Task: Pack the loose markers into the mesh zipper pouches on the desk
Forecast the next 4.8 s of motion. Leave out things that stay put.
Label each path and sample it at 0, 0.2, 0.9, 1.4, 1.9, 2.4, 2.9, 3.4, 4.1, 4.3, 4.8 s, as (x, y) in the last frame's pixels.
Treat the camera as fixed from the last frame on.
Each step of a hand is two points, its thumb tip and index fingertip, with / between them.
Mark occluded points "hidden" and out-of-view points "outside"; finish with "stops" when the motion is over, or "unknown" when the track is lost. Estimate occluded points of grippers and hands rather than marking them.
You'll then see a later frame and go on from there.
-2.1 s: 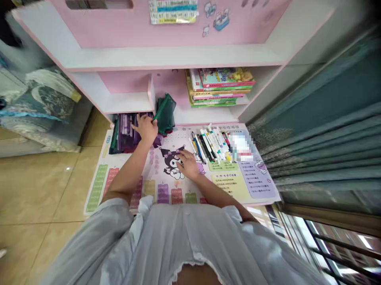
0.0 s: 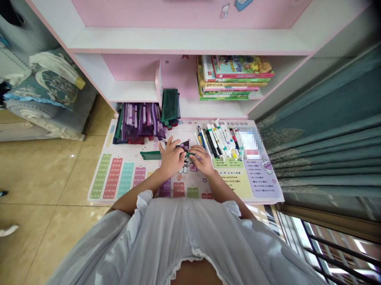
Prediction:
green mesh zipper pouch: (161, 155) (161, 155) (160, 155) (167, 155) (170, 155) (173, 154) (171, 154) stops
left hand: (183, 153)/(183, 156) (183, 152)/(183, 156) (182, 153)/(182, 156) (179, 152)/(179, 156) (175, 152)/(175, 155) (169, 151)/(170, 154) (165, 151)/(166, 154) (162, 151)/(162, 155) (157, 152)/(158, 155) (154, 151)/(155, 155) (151, 152)/(151, 155)

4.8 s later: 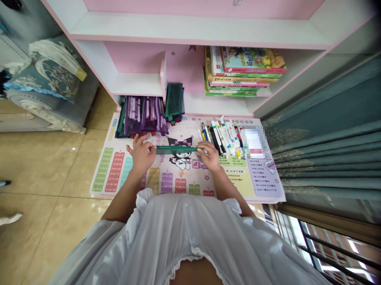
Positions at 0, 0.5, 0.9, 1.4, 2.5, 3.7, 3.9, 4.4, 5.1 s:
green mesh zipper pouch: (173, 150) (172, 149) (173, 149) (172, 149) (182, 153) stops
white marker: hidden hidden hidden hidden (202, 134) (182, 142) hidden hidden hidden
left hand: (154, 147)/(154, 150) (150, 147)/(151, 150) (147, 146)/(148, 149) (145, 146)/(146, 149) (177, 151)/(175, 157) stops
right hand: (199, 149)/(196, 150) (198, 149)/(196, 150) (198, 148)/(196, 149) (197, 149)/(195, 150) (198, 144)/(197, 143) (182, 149)/(183, 154) (178, 152)/(181, 154) (210, 137)/(211, 137) (215, 139)/(216, 141)

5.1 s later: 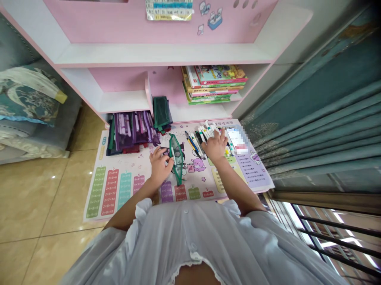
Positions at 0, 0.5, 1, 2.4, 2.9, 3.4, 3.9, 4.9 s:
white marker with dark tip: (190, 141) (177, 156) hidden hidden hidden hidden hidden hidden
blue and white pen: (193, 143) (193, 143) (193, 143) (186, 143) (175, 156) (175, 161) (175, 161) hidden
yellow and black pen: hidden hidden (191, 144) (191, 144) (191, 144) (191, 144) (191, 144) (172, 152)
right hand: (204, 143)/(206, 144) (179, 161)/(182, 165) (175, 159)/(177, 162) (189, 151)/(189, 154) (177, 163)/(178, 165) (178, 155)/(180, 156) (192, 150)/(192, 149) (173, 156)/(175, 158)

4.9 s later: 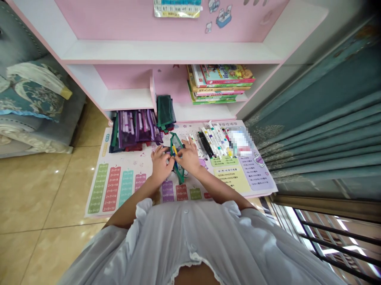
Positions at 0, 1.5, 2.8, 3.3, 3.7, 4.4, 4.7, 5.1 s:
slim white pen: (192, 139) (184, 146) (178, 161) (178, 161) hidden hidden hidden hidden
white marker with green print: hidden hidden (194, 142) (188, 141) (176, 151) (177, 156) stops
right hand: (176, 155)/(177, 158) (185, 149)/(186, 153) (194, 150)/(195, 147) (190, 148)/(191, 152) (177, 157)/(179, 160) (194, 147)/(196, 146) (195, 149)/(195, 147) (190, 150)/(190, 154)

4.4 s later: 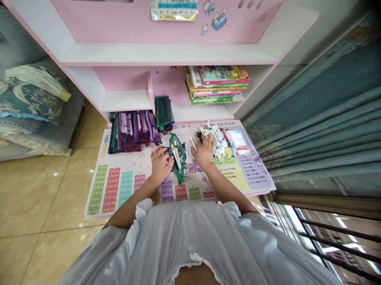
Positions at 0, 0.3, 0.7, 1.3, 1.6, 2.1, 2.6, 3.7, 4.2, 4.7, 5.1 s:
green mesh zipper pouch: (178, 158) (178, 158) (177, 158) (177, 158) (178, 158) (178, 157) (178, 157) (177, 158) (177, 157) (166, 170) (166, 165)
white marker with pale cap: (193, 143) (192, 143) (187, 143) (175, 150) (178, 155) (178, 155) (178, 155) hidden hidden hidden hidden
black marker: (203, 143) (203, 143) (203, 143) (203, 143) (203, 143) (203, 143) (199, 142) (176, 151) (177, 156) hidden hidden
left hand: (171, 157)/(171, 162) (171, 156)/(171, 162) (171, 156)/(171, 161) (171, 157)/(171, 161) (171, 157)/(171, 162) (171, 157)/(171, 161) (171, 157)/(171, 161) (171, 157)/(171, 161) (170, 156)/(171, 157) (167, 163)/(171, 165) (161, 168)/(159, 162)
right hand: (193, 147)/(194, 146) (194, 149)/(194, 147) (189, 150)/(189, 154) (175, 157)/(178, 160) (188, 148)/(189, 149) (205, 148)/(206, 148) (202, 148)/(203, 148) (176, 156)/(179, 160) (190, 157)/(181, 156) (175, 169)/(174, 170) (173, 166)/(175, 166)

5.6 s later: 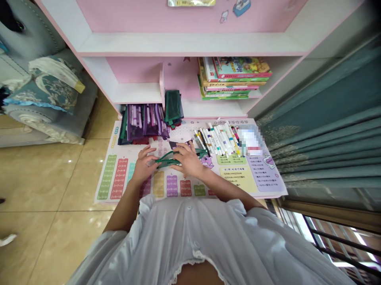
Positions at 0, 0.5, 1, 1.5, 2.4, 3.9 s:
green mesh zipper pouch: (173, 159) (181, 157) (181, 157) (181, 158) (179, 158) (175, 159)
right hand: (170, 167)/(173, 161) (161, 163)/(162, 163) (163, 161)/(164, 164) (165, 160)/(167, 164) (169, 159)/(170, 163) (175, 156)/(176, 161)

